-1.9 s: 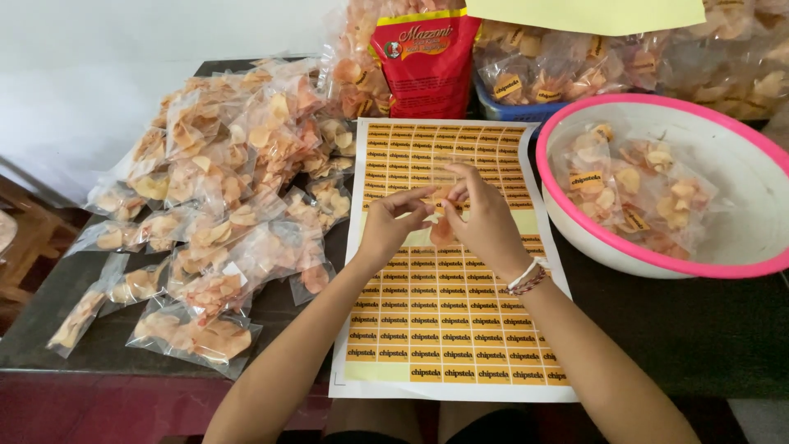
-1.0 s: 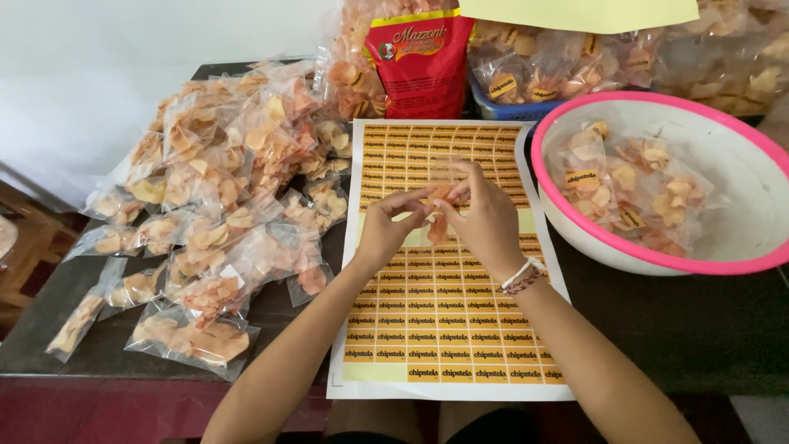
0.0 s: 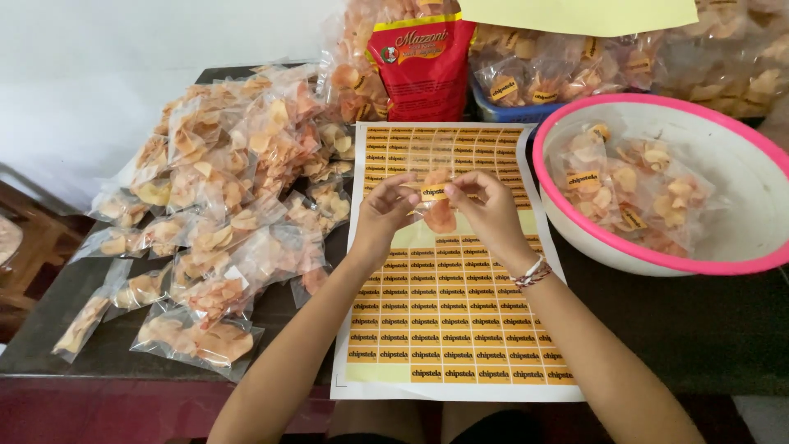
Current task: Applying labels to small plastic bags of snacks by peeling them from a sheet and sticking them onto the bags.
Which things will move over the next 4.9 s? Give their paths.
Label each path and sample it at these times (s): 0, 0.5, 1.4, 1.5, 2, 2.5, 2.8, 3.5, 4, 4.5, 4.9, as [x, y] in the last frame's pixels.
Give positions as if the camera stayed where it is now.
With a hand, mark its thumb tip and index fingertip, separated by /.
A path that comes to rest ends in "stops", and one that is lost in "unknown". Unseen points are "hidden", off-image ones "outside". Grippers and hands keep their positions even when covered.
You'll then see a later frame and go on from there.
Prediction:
small clear bag of chips: [435, 197] [433, 198] [430, 201] [429, 202] [430, 201] [425, 200] [428, 202] [438, 216] [434, 211] [433, 210] [427, 205]
left hand: [418, 196]/[416, 174] [417, 196]/[417, 174] [425, 200]/[421, 178] [427, 202]/[423, 179] [420, 195]/[423, 177] [412, 193]/[417, 179] [417, 195]/[420, 181] [428, 208]/[433, 198] [422, 206]/[426, 197] [424, 202]/[426, 192] [420, 199]/[423, 185]
right hand: [445, 186]/[449, 188] [445, 186]/[464, 172] [439, 192]/[441, 175] [433, 200]/[441, 178] [436, 196]/[441, 177] [445, 204]/[462, 175] [441, 214]/[461, 178] [457, 205]/[476, 179] [451, 202]/[482, 169] [447, 194]/[481, 165] [432, 205]/[434, 182]

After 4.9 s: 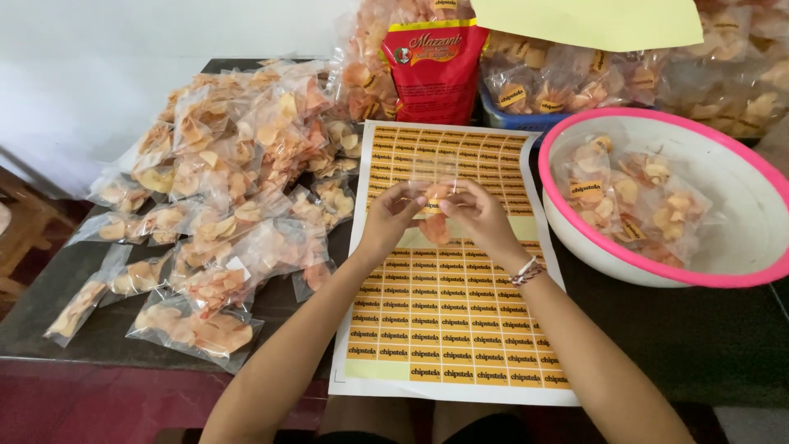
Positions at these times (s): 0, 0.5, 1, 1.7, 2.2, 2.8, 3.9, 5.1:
small clear bag of chips: [434, 205] [435, 205] [437, 205] [436, 204] [434, 202] [426, 194] [481, 155] [635, 177]
left hand: [427, 199]/[430, 185] [430, 200]/[432, 184] [431, 199]/[432, 185] [429, 198]/[431, 183] [432, 207]/[428, 185] [426, 195]/[417, 172] [448, 199]/[430, 153] [460, 232]/[475, 189]
right hand: [439, 204]/[441, 183] [439, 205]/[443, 183] [442, 204]/[441, 182] [443, 200]/[442, 180] [445, 197]/[445, 180] [461, 196]/[456, 172] [487, 171]/[494, 162] [525, 166]/[550, 146]

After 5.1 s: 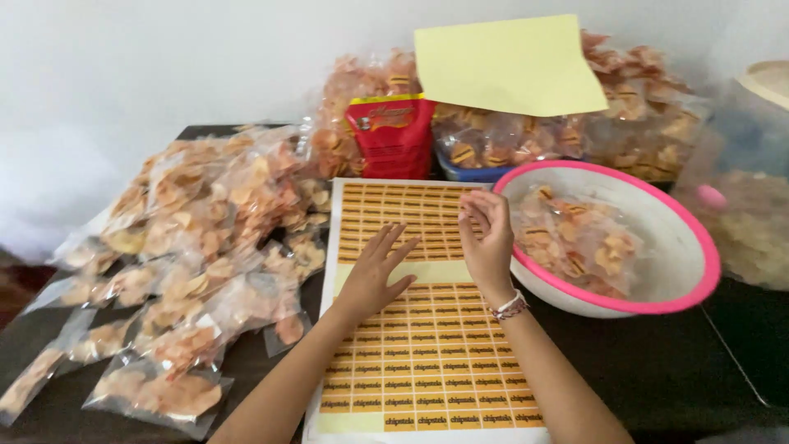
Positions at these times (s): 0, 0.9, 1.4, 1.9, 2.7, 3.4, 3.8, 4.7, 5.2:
left hand: [416, 278]/[422, 238] [323, 257]/[312, 247] [326, 268]/[312, 255] [327, 269]/[312, 257] [329, 269]/[313, 259] [344, 268]/[314, 252] stops
right hand: [458, 213]/[475, 193] [405, 283]/[395, 276] [395, 291]/[388, 285] [398, 291]/[393, 289] [396, 295]/[396, 295] [397, 294]/[392, 289] [396, 294]/[392, 289] [394, 298]/[397, 296] [397, 297]/[395, 289]

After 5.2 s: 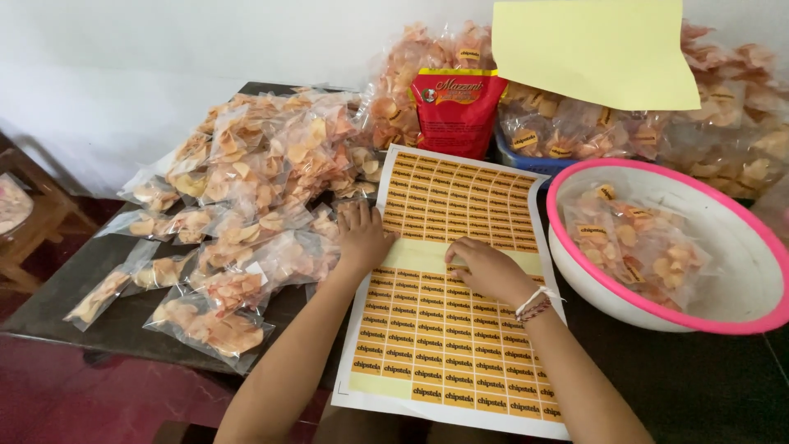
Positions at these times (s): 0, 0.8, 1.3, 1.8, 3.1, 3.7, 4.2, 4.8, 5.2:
right hand: [453, 273]/[451, 265] [451, 274]/[449, 266] [454, 273]/[451, 268] [453, 273]/[449, 267] [453, 264]/[447, 259] [457, 258]/[447, 255] [456, 267]/[451, 265] [455, 269]/[445, 261] [453, 273]/[442, 263]

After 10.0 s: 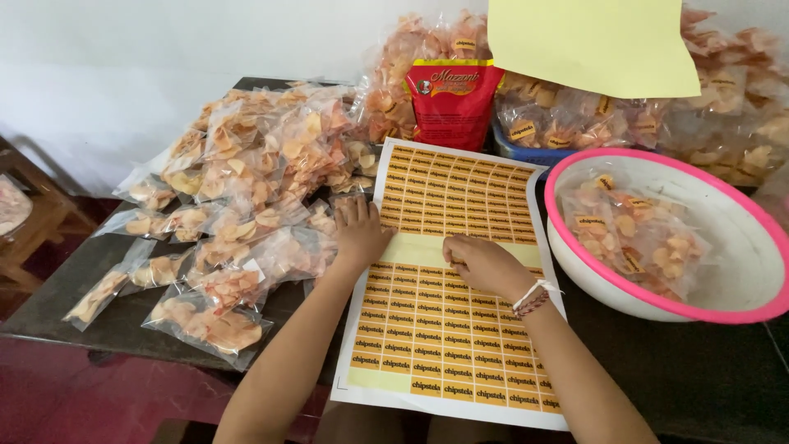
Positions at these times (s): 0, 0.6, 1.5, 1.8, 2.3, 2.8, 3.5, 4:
yellow chipstela label sticker: [455, 257] [455, 257] [455, 257] [455, 255] [456, 255] [460, 253] [456, 235] [451, 235]
right hand: [458, 268]/[446, 261] [458, 268]/[440, 256] [457, 267]/[441, 258] [461, 268]/[445, 249] [459, 266]/[446, 258] [474, 254]/[462, 264] [473, 244]/[453, 236] [456, 242]/[451, 233]

